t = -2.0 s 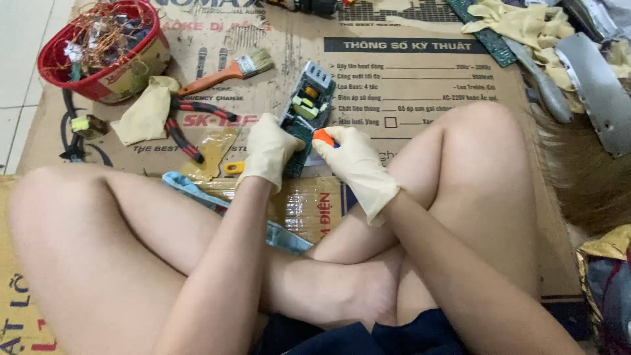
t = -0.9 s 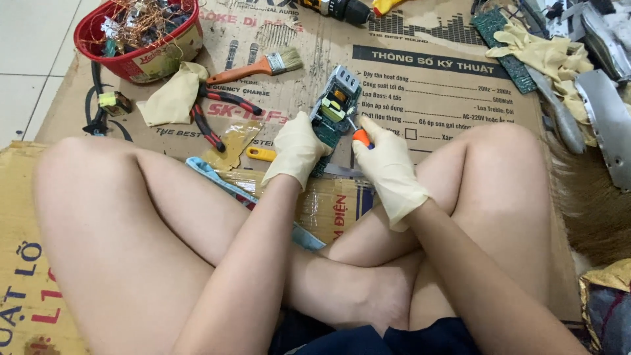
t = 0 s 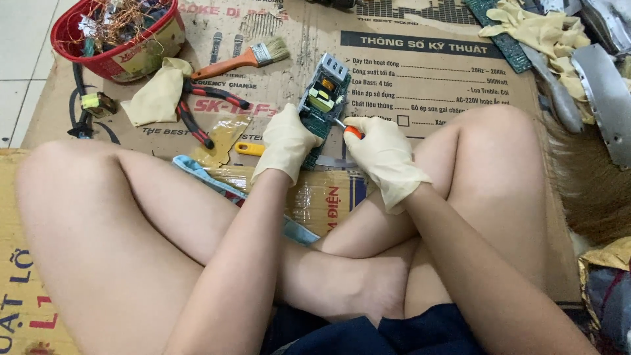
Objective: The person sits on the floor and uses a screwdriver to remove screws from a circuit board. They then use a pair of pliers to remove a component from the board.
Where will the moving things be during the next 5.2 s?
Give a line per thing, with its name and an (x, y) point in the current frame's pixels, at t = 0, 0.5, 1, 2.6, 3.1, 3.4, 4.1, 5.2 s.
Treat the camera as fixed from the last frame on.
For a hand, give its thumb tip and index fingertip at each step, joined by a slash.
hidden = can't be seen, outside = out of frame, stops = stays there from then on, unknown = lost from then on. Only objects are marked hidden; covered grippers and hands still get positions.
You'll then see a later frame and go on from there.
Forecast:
green circuit board with yellow transformer: (319, 107) (322, 106) (322, 106) (321, 108) (324, 108) (324, 108) (333, 111) (335, 112)
orange-handled screwdriver: (353, 133) (348, 141) (344, 137) (342, 140) (337, 136) (344, 135) (348, 151) (340, 132)
left hand: (315, 143)/(297, 121) (317, 143)/(298, 120) (319, 144)/(298, 120) (320, 144)/(300, 124) (325, 149)/(311, 130) (264, 108)/(294, 97) (317, 112)/(322, 124) (320, 115)/(325, 127)
right hand: (346, 135)/(343, 123) (342, 143)/(336, 134) (339, 140)/(337, 129) (333, 144)/(333, 133) (333, 141)/(329, 128) (339, 141)/(337, 128) (346, 157)/(341, 147) (335, 139)/(336, 131)

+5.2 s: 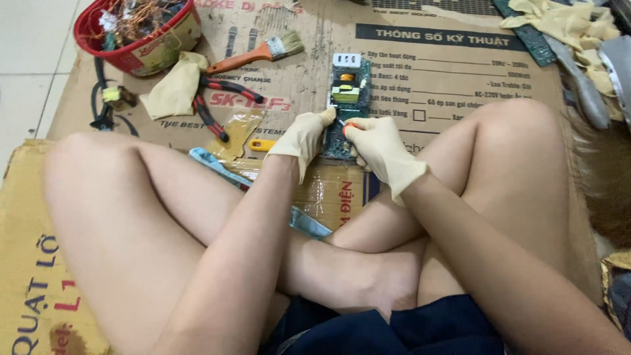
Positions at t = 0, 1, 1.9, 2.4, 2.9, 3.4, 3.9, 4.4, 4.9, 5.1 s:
orange-handled screwdriver: (351, 127) (351, 136) (354, 142) (352, 135) (355, 129) (354, 139) (357, 144) (358, 139) stops
left hand: (331, 110)/(336, 123) (335, 112)/(338, 123) (348, 114)/(333, 117) (337, 113)/(340, 121) (335, 113)/(341, 120) (347, 114)/(333, 118) (335, 114)/(341, 121) (351, 117)/(340, 120) (335, 116)/(342, 122) (340, 120)/(341, 123)
right hand: (346, 134)/(348, 126) (346, 139)/(349, 127) (352, 144)/(355, 135) (347, 139)/(349, 132) (348, 136)/(347, 126) (349, 143)/(345, 133) (353, 147)/(350, 139) (353, 143)/(353, 132) stops

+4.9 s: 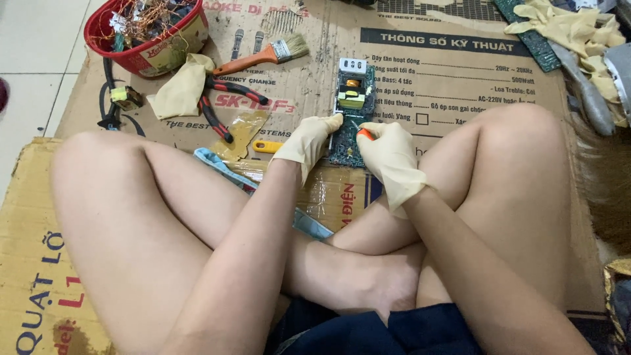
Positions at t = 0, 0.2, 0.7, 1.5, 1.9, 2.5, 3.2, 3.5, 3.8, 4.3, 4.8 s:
left hand: (339, 117)/(346, 122) (344, 120)/(345, 123) (356, 120)/(344, 121) (355, 118)/(345, 121) (360, 123)/(346, 123) (355, 121)/(345, 123) (359, 120)/(346, 121) (358, 118)/(345, 120) (340, 115)/(346, 121) (362, 114)/(343, 121) (340, 116)/(345, 123)

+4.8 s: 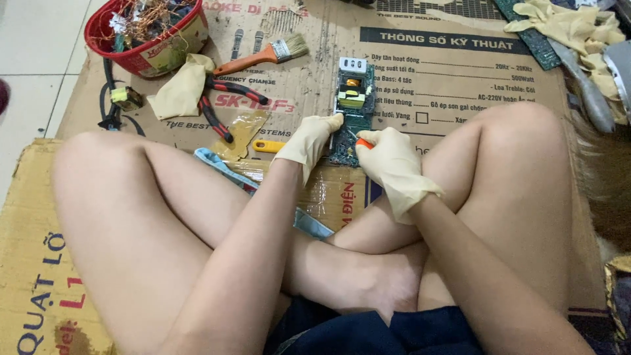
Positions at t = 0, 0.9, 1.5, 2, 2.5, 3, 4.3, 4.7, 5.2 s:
left hand: (339, 117)/(345, 124) (358, 115)/(341, 124) (332, 110)/(337, 122) (332, 113)/(335, 125) (333, 113)/(336, 126) (335, 114)/(339, 125) (335, 109)/(335, 123) (342, 116)/(337, 128) (354, 117)/(335, 129)

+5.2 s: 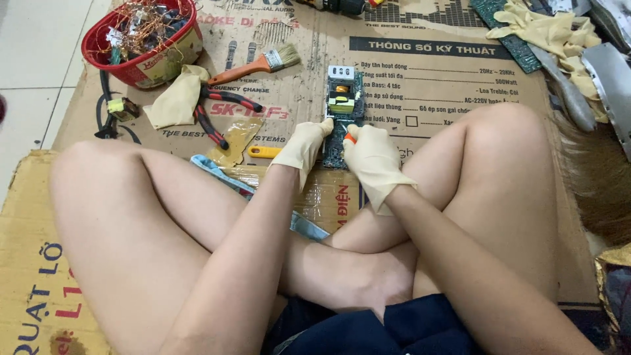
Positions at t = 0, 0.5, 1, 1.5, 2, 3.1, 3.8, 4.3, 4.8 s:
orange-handled screwdriver: (351, 138) (347, 152) (332, 159) (340, 158) (349, 158) (347, 161) hidden hidden hidden
left hand: (348, 122)/(329, 135) (323, 111)/(338, 112) (322, 111)/(333, 117) (325, 112)/(332, 122) (330, 113)/(336, 125) (332, 121)/(332, 137) (334, 120)/(335, 136) (353, 118)/(335, 133) (355, 122)/(338, 137)
right hand: (346, 143)/(349, 129) (343, 155)/(340, 144) (327, 158)/(331, 158) (338, 155)/(339, 154) (344, 162)/(346, 148) (342, 164)/(346, 154) (344, 169)/(346, 157) (345, 169)/(344, 161) (347, 163)/(349, 143)

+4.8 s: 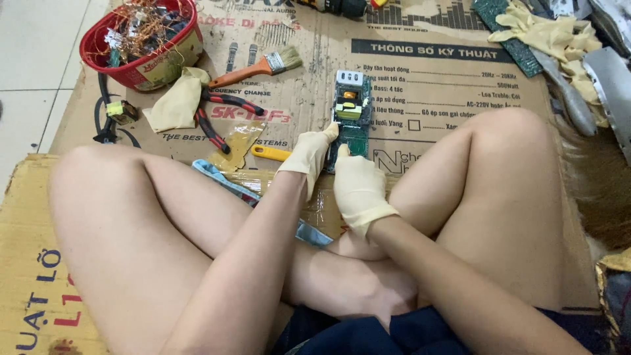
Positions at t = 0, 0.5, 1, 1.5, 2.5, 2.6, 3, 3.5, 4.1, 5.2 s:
orange-handled screwdriver: hidden (360, 156) (355, 164) (357, 165) (346, 167) (348, 166) (350, 160) (347, 166) (352, 157) (349, 148)
left hand: (353, 127)/(336, 141) (333, 126)/(335, 140) (328, 123)/(331, 138) (332, 126)/(334, 140) (330, 126)/(328, 142) (329, 125)/(328, 141) (328, 123)/(326, 141) (328, 122)/(329, 139) (328, 122)/(331, 139) (344, 124)/(323, 141)
right hand: (346, 168)/(348, 148) (356, 160)/(360, 149) (352, 167)/(355, 159) (358, 161)/(361, 156) (345, 166)/(344, 167) (344, 167)/(345, 162) (348, 160)/(347, 159) (347, 163)/(349, 150) (356, 153)/(357, 148) (354, 144)/(357, 139)

